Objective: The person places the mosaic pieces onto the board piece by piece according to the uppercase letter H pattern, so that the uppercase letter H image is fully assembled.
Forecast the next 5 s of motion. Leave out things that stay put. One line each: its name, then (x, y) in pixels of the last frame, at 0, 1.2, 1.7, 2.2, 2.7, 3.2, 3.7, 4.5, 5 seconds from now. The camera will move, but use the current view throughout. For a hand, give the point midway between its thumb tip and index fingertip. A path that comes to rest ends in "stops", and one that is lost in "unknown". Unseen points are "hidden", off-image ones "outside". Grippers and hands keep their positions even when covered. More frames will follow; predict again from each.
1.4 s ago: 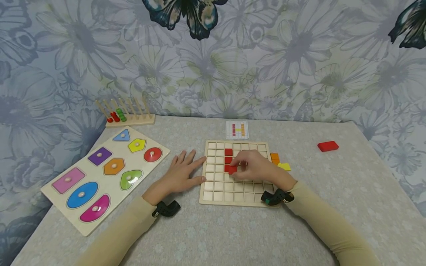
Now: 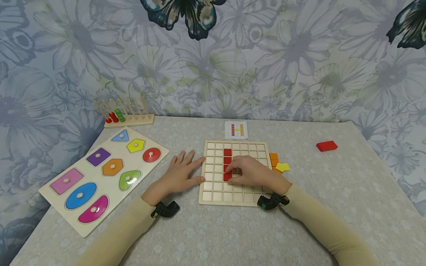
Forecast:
red square mosaic tile: hidden hidden (290, 191) (290, 191) (290, 191) (289, 186) (289, 186) (289, 184) (290, 181)
right hand: (222, 178) (230, 174) (270, 175) (284, 184) (283, 190) (283, 188) (283, 188) (284, 186) (284, 184)

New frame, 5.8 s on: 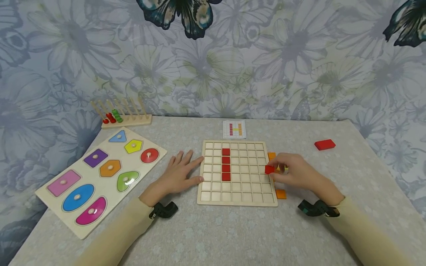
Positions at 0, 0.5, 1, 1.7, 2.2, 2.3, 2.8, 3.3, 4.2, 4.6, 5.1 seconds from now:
red square mosaic tile: (270, 169) (237, 173) (229, 174) (229, 177) (228, 182) (227, 183) stops
right hand: (264, 172) (232, 175) (224, 176) (223, 178) (221, 184) (221, 185) stops

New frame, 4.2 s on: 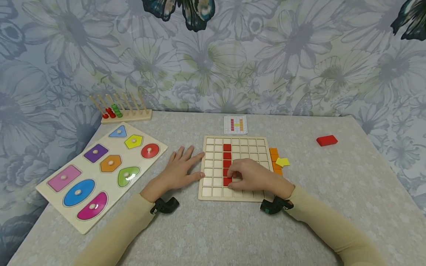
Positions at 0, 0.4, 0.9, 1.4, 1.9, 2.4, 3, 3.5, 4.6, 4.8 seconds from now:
right hand: (223, 183) (224, 183) (223, 184) (237, 174) (274, 162) (282, 162) (280, 163) (282, 163) (286, 160) (286, 160)

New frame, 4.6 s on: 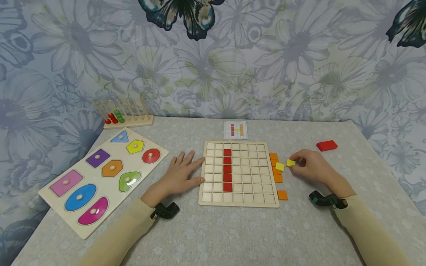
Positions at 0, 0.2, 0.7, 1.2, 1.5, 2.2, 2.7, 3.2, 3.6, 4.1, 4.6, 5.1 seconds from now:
yellow square mosaic tile: (291, 163) (292, 162) (280, 160) (256, 159) (246, 161) (240, 164) (238, 167) stops
right hand: (286, 165) (286, 164) (275, 162) (250, 161) (241, 163) (234, 166) (232, 168) (231, 170) (231, 169) (231, 169) (232, 168) (253, 162)

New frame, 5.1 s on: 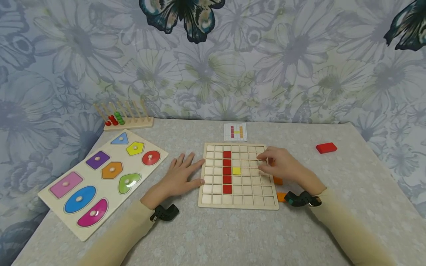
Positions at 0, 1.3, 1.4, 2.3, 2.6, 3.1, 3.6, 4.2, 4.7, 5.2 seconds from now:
yellow square mosaic tile: hidden (279, 168) (280, 168) (279, 169) (279, 168) (279, 168) (280, 168) (279, 166) (264, 159) (253, 158)
right hand: (252, 164) (275, 170) (275, 170) (274, 171) (273, 171) (274, 171) (274, 170) (274, 167) (259, 161) (247, 161)

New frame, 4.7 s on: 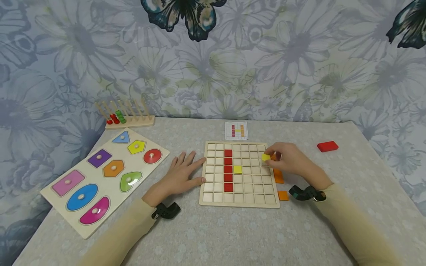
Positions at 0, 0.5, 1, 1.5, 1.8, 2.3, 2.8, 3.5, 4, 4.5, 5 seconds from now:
yellow square mosaic tile: (266, 157) (255, 157) (252, 160) (249, 165) (248, 166) stops
right hand: (260, 159) (249, 159) (246, 162) (242, 166) (241, 168) (241, 170) (240, 170) (241, 170) (244, 167) (265, 170) (282, 179)

